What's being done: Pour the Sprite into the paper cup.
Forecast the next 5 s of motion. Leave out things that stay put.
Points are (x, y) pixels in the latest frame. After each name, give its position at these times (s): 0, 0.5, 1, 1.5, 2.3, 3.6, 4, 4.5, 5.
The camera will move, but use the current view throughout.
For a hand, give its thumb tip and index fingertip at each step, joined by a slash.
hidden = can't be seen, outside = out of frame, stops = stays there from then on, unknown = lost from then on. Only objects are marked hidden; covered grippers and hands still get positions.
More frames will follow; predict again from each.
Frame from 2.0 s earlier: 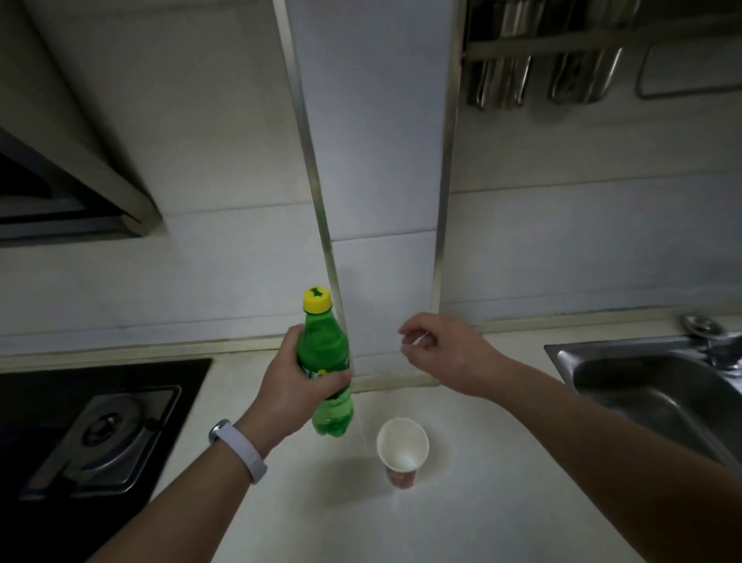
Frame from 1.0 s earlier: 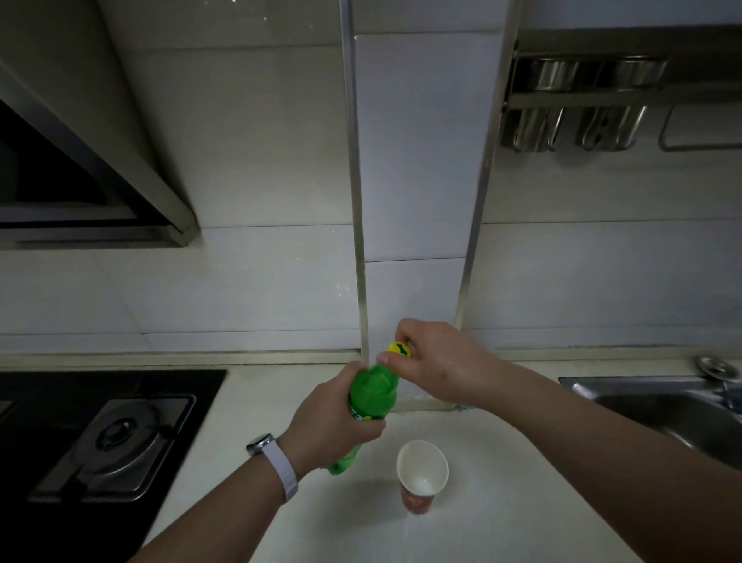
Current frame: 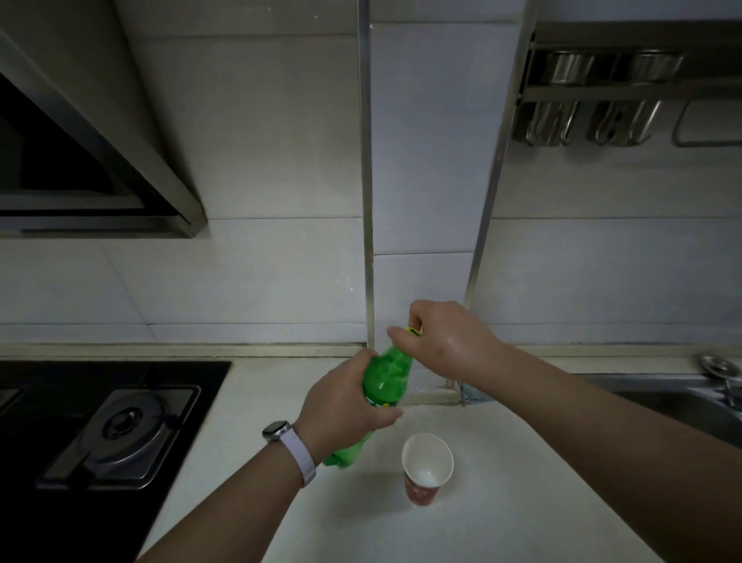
green Sprite bottle: (378, 395) (379, 416) (380, 394) (374, 417) (380, 397) (374, 399) (364, 406) (345, 417) (360, 445)
yellow bottle cap: (413, 333) (407, 343) (410, 331) (396, 338) (409, 327) (397, 331) (388, 337) (379, 342) (425, 388)
left hand: (407, 407)/(383, 359) (407, 430)/(393, 380) (407, 405)/(382, 359) (402, 429)/(391, 372) (411, 405)/(385, 353) (405, 410)/(384, 358) (395, 419)/(377, 362) (371, 435)/(362, 374) (383, 461)/(376, 414)
right hand: (388, 326)/(415, 335) (386, 348)/(403, 347) (388, 327)/(413, 332) (376, 346)/(391, 341) (382, 327)/(405, 329) (383, 338)/(383, 315) (360, 345)/(381, 336) (366, 354)/(365, 341) (412, 398)/(419, 384)

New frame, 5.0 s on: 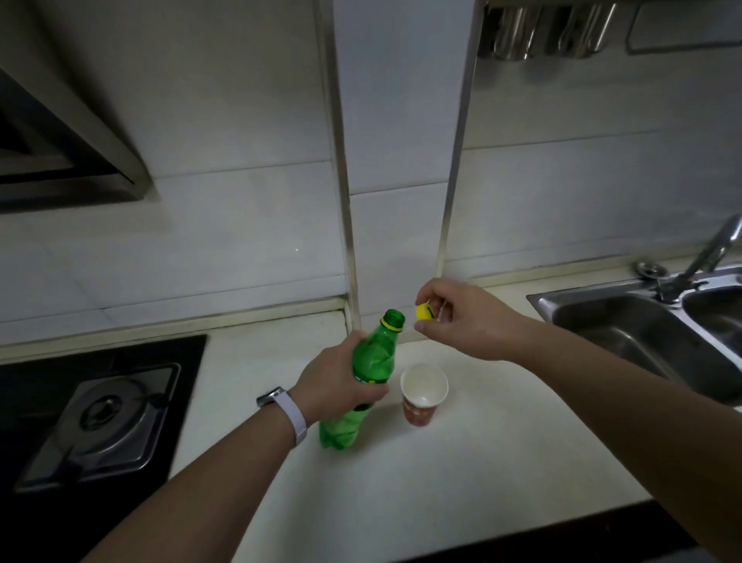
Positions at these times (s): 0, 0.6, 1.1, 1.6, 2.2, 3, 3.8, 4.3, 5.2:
green Sprite bottle: (366, 377) (374, 411) (374, 422) (374, 427) (368, 423) (363, 414) (359, 413) stops
yellow bottle cap: (424, 311) (469, 333) (473, 344) (473, 350) stops
left hand: (391, 386)/(377, 348) (392, 423)/(382, 392) (390, 436)/(379, 406) (389, 437)/(379, 410) (386, 433)/(376, 405) (381, 423)/(371, 393) (378, 423)/(368, 393) stops
right hand: (414, 322)/(418, 308) (462, 343)/(463, 327) (464, 353)/(464, 337) (464, 359)/(464, 344) (465, 359)/(465, 345) (460, 353)/(460, 339) (459, 355)/(460, 340) (460, 356)/(460, 341) (460, 361)/(459, 346)

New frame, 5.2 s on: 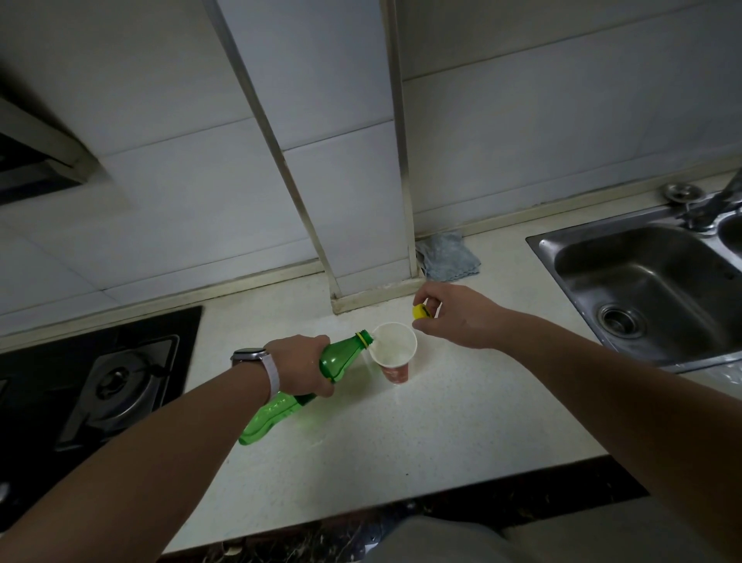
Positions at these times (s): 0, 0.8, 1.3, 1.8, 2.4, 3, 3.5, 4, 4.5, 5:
green Sprite bottle: (315, 381) (327, 371) (339, 350) (348, 344) (340, 353) (339, 353) (341, 356) (346, 362) stops
yellow bottle cap: (420, 311) (422, 312) (412, 274) (363, 272) (343, 299) (347, 303) (355, 299) (370, 308) stops
left hand: (335, 389)/(327, 357) (352, 376)/(341, 340) (365, 357)/(352, 316) (374, 359)/(361, 304) (364, 366)/(350, 310) (363, 369)/(353, 308) (367, 372)/(357, 313) (373, 376)/(364, 319) (376, 382)/(365, 324) (379, 376)/(369, 319)
right hand: (411, 322)/(413, 306) (413, 324)/(414, 308) (404, 284)/(404, 272) (360, 282)/(343, 263) (312, 294)/(367, 295) (323, 297)/(364, 295) (343, 298)/(378, 295) (366, 318)/(367, 305) (353, 312)/(398, 319) (371, 317)/(364, 304)

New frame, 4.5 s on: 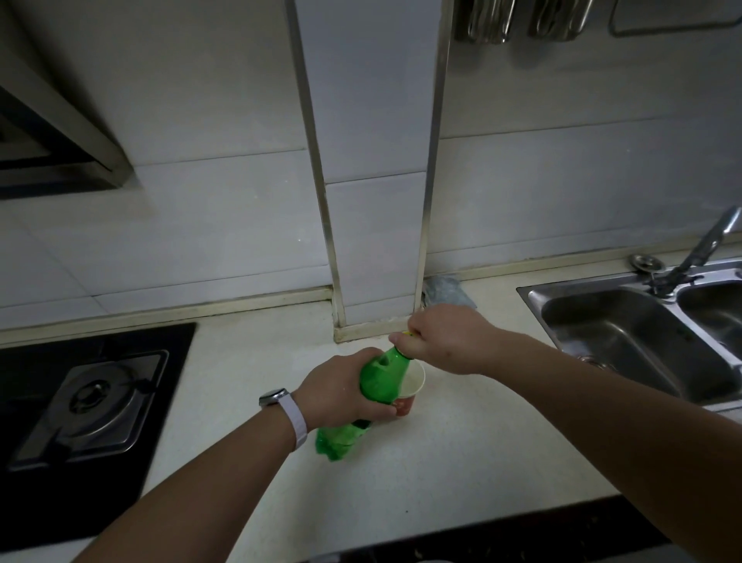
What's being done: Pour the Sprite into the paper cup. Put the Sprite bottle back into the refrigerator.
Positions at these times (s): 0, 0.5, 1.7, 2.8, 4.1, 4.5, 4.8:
green Sprite bottle: (373, 392) (375, 386) (360, 401) hidden hidden hidden hidden
yellow bottle cap: (408, 339) (407, 334) (331, 336) hidden hidden hidden hidden
left hand: (399, 407)/(386, 351) (404, 400)/(391, 345) (382, 406)/(355, 366) unknown
right hand: (388, 336)/(425, 347) (403, 342)/(395, 330) (390, 351)/(364, 321) unknown

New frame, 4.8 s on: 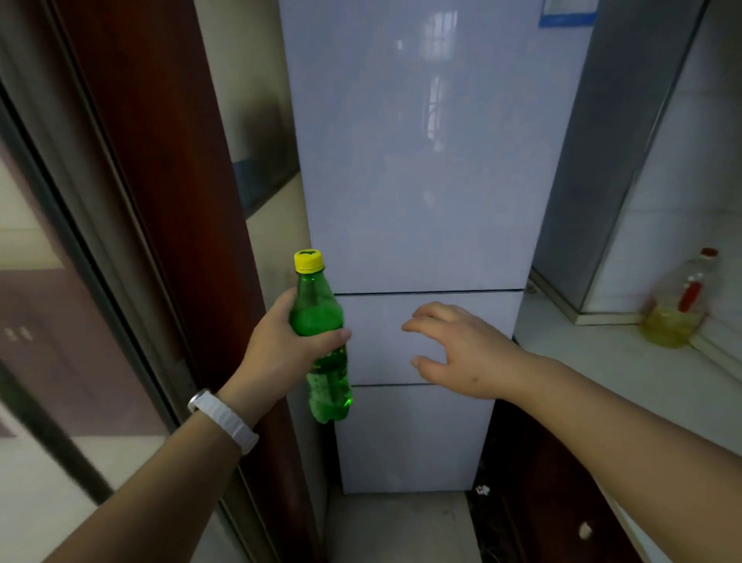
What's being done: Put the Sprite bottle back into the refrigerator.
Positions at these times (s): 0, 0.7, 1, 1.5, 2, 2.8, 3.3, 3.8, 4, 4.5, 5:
green Sprite bottle: (321, 337) (327, 264) (321, 257) (308, 245) (311, 244) (299, 267) (277, 301) (320, 348) (355, 368) (481, 374) (562, 399)
yellow bottle cap: (308, 260) (314, 205) (307, 200) (294, 192) (294, 186) (280, 197) (255, 216) (301, 246) (344, 262) (499, 257) (610, 275)
upper refrigerator door: (429, 139) (429, 139) (429, 139) (391, 135) (388, 141) (397, 153) (449, 151) (477, 153) (488, 163) (585, 160) (622, 167)
left hand: (349, 336)/(326, 307) (341, 262)/(322, 242) (335, 254)/(316, 234) (328, 247)/(304, 227) (328, 244)/(308, 225) (315, 257)/(292, 238) (303, 289)/(278, 266) (354, 331)/(328, 304) (390, 351)/(364, 317) (515, 359)/(480, 324) (594, 380)/(558, 342)
right hand: (413, 357)/(402, 321) (358, 268)/(344, 250) (336, 248)/(328, 239) (314, 230)/(307, 218) (311, 234)/(306, 223) (324, 267)/(318, 256) (345, 290)/(339, 281) (422, 355)/(416, 325) (469, 377)/(469, 346) (628, 406)/(611, 351) (732, 429)/(718, 364)

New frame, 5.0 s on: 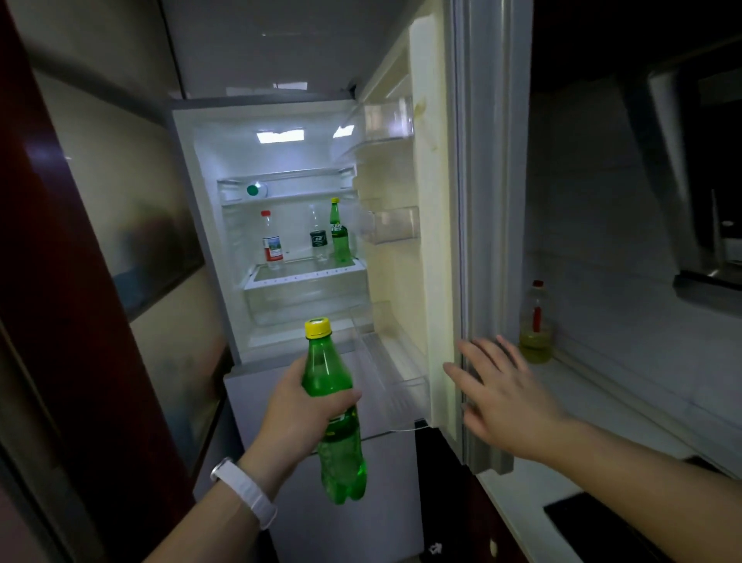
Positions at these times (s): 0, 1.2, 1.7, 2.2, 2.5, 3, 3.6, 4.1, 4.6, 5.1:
green Sprite bottle: (333, 412) (267, 325) (276, 279) (292, 237) stops
yellow bottle cap: (318, 327) (244, 272) (262, 234) (288, 204) (293, 205) (290, 205) stops
left hand: (360, 395)/(339, 374) (278, 309)/(265, 301) (286, 266)/(277, 256) (302, 231)/(291, 220) (310, 229)/(301, 222) (305, 226)/(294, 220) (308, 238)/(295, 225) (295, 279)/(291, 265) (274, 289)/(269, 277) (254, 331)/(252, 315)
right hand: (472, 411)/(455, 368) (311, 319)/(318, 299) (308, 288)/(311, 273) (310, 275)/(313, 266) (309, 264)/(312, 256) (311, 258)/(314, 250) (309, 257)/(311, 248) (304, 272)/(306, 259) (296, 283)/(299, 270) (283, 336)/(289, 319)

